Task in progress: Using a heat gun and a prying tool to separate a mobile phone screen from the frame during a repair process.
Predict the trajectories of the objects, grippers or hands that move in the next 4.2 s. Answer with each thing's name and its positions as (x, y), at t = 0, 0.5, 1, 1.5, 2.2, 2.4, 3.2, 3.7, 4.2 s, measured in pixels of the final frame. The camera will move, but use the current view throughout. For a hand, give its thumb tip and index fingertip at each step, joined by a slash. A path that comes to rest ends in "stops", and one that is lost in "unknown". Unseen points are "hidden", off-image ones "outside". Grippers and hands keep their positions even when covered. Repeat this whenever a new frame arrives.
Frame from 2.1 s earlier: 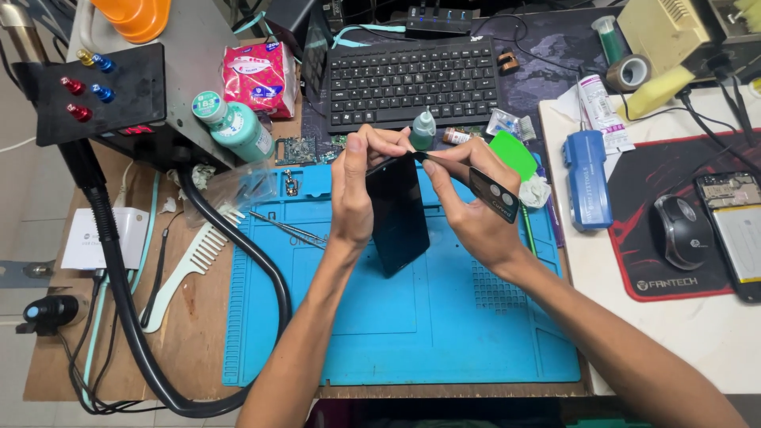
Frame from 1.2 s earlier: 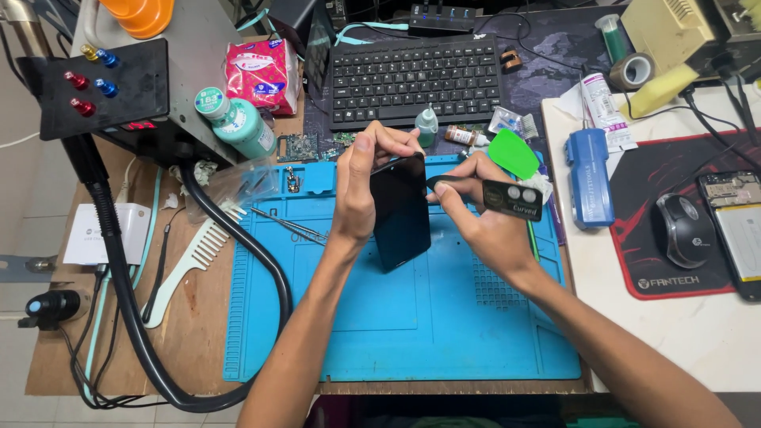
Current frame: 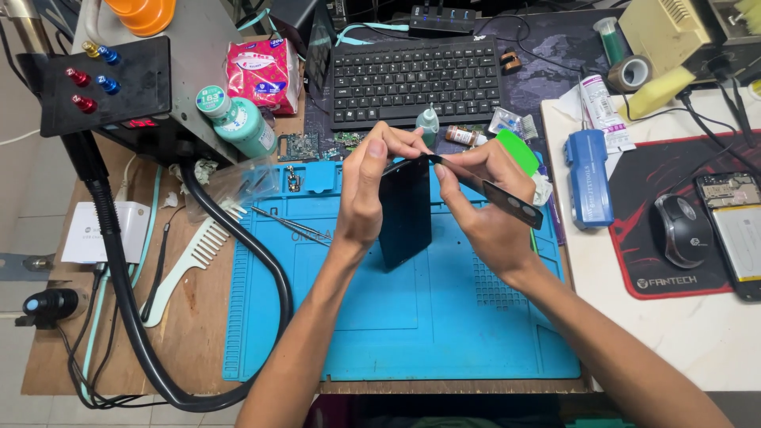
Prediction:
metal prying tool with black handle: (486, 190) (486, 184) (474, 211) (523, 180) (495, 196) (483, 205) (488, 210) (497, 192) (502, 192)
left hand: (373, 140)/(421, 158) (373, 148)/(423, 159) (365, 142)/(414, 157) (378, 144)/(420, 159) (388, 152)/(426, 165) (388, 152)/(427, 167) (373, 143)/(423, 163) (380, 139)/(424, 162) (386, 141)/(428, 163)
right hand: (442, 166)/(448, 161) (438, 158)/(441, 152) (436, 190)/(437, 189) (464, 170)/(474, 172) (446, 166)/(451, 160) (445, 169)/(448, 167) (446, 189)/(444, 191) (444, 193)/(442, 198) (450, 192)/(448, 196)

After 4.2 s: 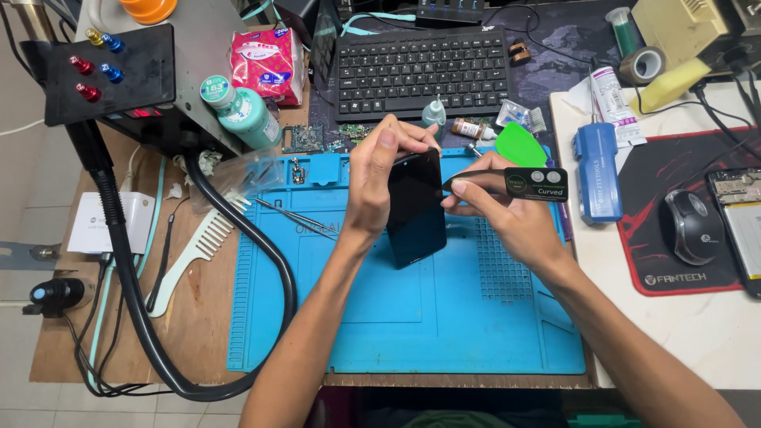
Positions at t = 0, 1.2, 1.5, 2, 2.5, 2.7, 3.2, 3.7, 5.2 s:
metal prying tool with black handle: (505, 183) (491, 171) (486, 176) (490, 166) (491, 182) (486, 181) (499, 171) (509, 165) (521, 176)
left hand: (389, 130)/(431, 153) (386, 142)/(418, 148) (387, 136)/(418, 151) (389, 130)/(421, 151) (385, 128)/(421, 152) (380, 126)/(421, 151) (375, 124)/(422, 157) (361, 115)/(413, 158) (354, 112)/(409, 152)
right hand: (453, 183)/(451, 187) (437, 148)/(441, 144) (438, 151)/(439, 145) (435, 148)/(434, 150) (438, 163)/(438, 163) (440, 160)/(436, 162) (443, 169)/(441, 174) (445, 177)/(441, 188) (459, 162)/(460, 169)

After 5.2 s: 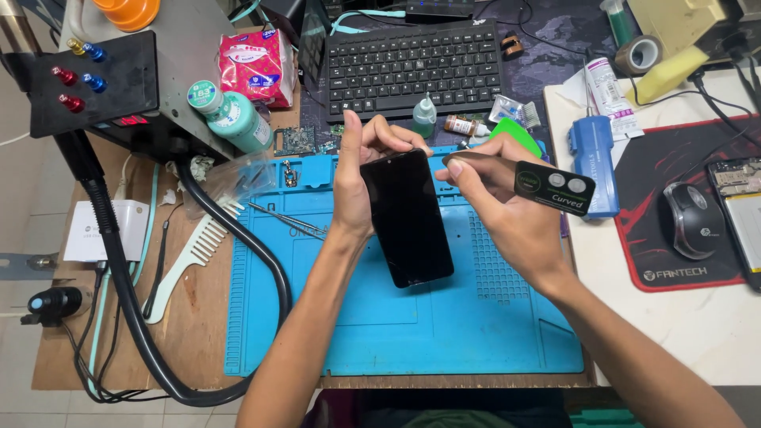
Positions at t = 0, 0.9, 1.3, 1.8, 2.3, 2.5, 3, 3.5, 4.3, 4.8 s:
black smartphone: (408, 218) (411, 208) (404, 205) (402, 202) (399, 201) (401, 203) (397, 199) (415, 207) (394, 195) (399, 199)
metal prying tool with black handle: (518, 177) (490, 195) (490, 191) (479, 193) (472, 190) (476, 182) (508, 169) (529, 153) (500, 167) (489, 186)
left hand: (346, 116)/(404, 155) (401, 149)/(422, 165) (416, 166)/(422, 164) (394, 150)/(411, 157) (377, 138)/(397, 150) (388, 145)/(404, 154) (399, 160)/(406, 159) (442, 164)/(442, 159) (384, 147)/(413, 134) (371, 143)/(417, 142)
right hand: (454, 164)/(456, 171) (443, 162)/(445, 157) (439, 159)/(440, 154) (433, 174)/(433, 175) (429, 178)/(426, 183) (432, 182)/(435, 189) (462, 179)/(469, 186) (465, 174)/(462, 172) (436, 158)/(442, 145) (431, 156)/(433, 145)

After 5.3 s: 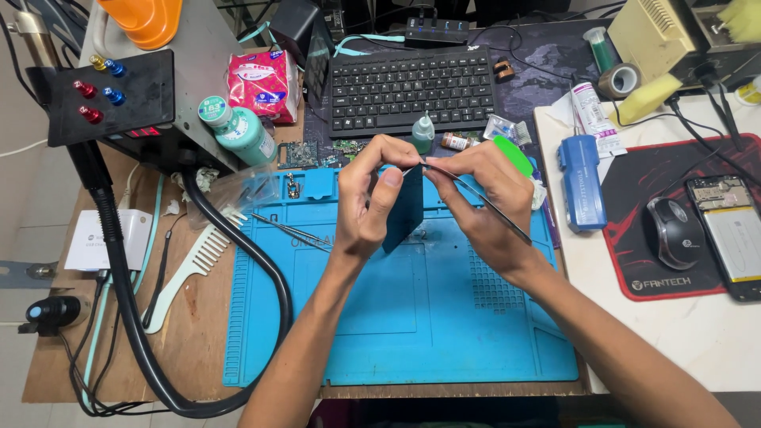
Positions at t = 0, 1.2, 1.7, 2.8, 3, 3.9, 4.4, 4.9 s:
black smartphone: (402, 208) (400, 211) (400, 216) (411, 249) (410, 252) stops
metal prying tool with black handle: (482, 196) (481, 203) (489, 197) (497, 184) (494, 186) (494, 192) stops
left hand: (394, 169)/(419, 165) (388, 156)/(420, 172) (377, 154)/(419, 175) (348, 139)/(414, 179) (347, 140)/(411, 185) stops
right hand: (431, 168)/(431, 160) (428, 176)/(428, 172) (428, 184)/(428, 180) (436, 211)/(446, 210) (435, 213)/(444, 210) (430, 215)/(440, 216) (427, 214)/(432, 213) (429, 210)/(434, 212)

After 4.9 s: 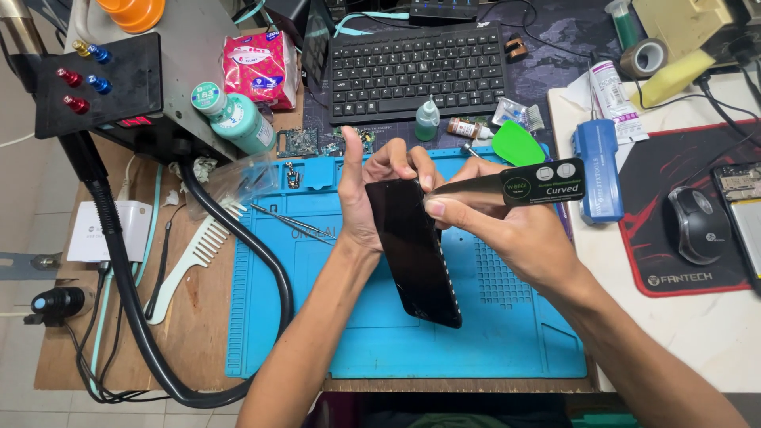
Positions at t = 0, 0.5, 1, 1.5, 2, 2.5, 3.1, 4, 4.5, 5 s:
black smartphone: (414, 252) (401, 211) (402, 211) (407, 217) (404, 217) (390, 204) (390, 202) (387, 190) (390, 194) (396, 199)
metal prying tool with black handle: (504, 187) (506, 184) (487, 195) (486, 188) (467, 175) (454, 205) (455, 195) (473, 154) (463, 167) (466, 177)
left hand: (345, 131)/(409, 179) (336, 117)/(405, 146) (345, 125)/(409, 146) (370, 135)/(427, 161) (365, 127)/(422, 158) (345, 123)/(400, 142) (344, 122)/(398, 142) (350, 132)/(391, 141) (361, 137)/(391, 147) (382, 149)/(400, 161)
right hand: (431, 204)/(437, 205) (448, 169)/(454, 166) (453, 159)/(432, 154) (435, 174)/(431, 175) (452, 157)/(445, 173) (463, 157)/(455, 180) (472, 215)/(473, 205) (420, 141)/(430, 133) (410, 145)/(417, 138) (416, 148)/(419, 147)

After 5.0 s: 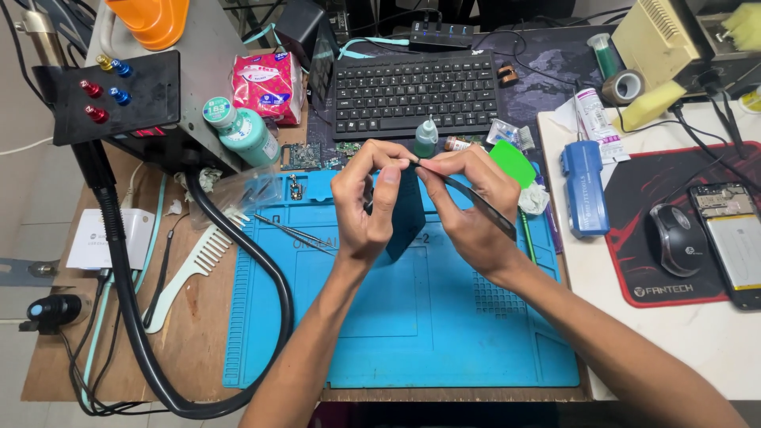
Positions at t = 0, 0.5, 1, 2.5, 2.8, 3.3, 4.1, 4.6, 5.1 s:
black smartphone: (404, 213) (400, 213) (399, 215) (400, 261) (399, 265) (396, 219) (402, 224) (416, 229) (424, 225)
metal prying tool with black handle: (470, 194) (465, 198) (471, 183) (491, 204) (489, 212) (504, 187) (469, 182) (473, 197) (466, 199)
left hand: (393, 166)/(407, 178) (383, 157)/(404, 171) (374, 152)/(404, 170) (327, 149)/(387, 198) (327, 150)/(387, 198) (337, 127)/(386, 166) (365, 135)/(405, 162) (401, 153)/(428, 177) (411, 155)/(438, 174)
right hand: (422, 166)/(425, 165) (420, 170)/(422, 171) (418, 174)/(422, 167) (421, 221)/(425, 221) (418, 224)/(420, 228) (444, 173)/(449, 172) (427, 182)/(426, 172) (435, 184)/(438, 184) (446, 187)/(454, 191)

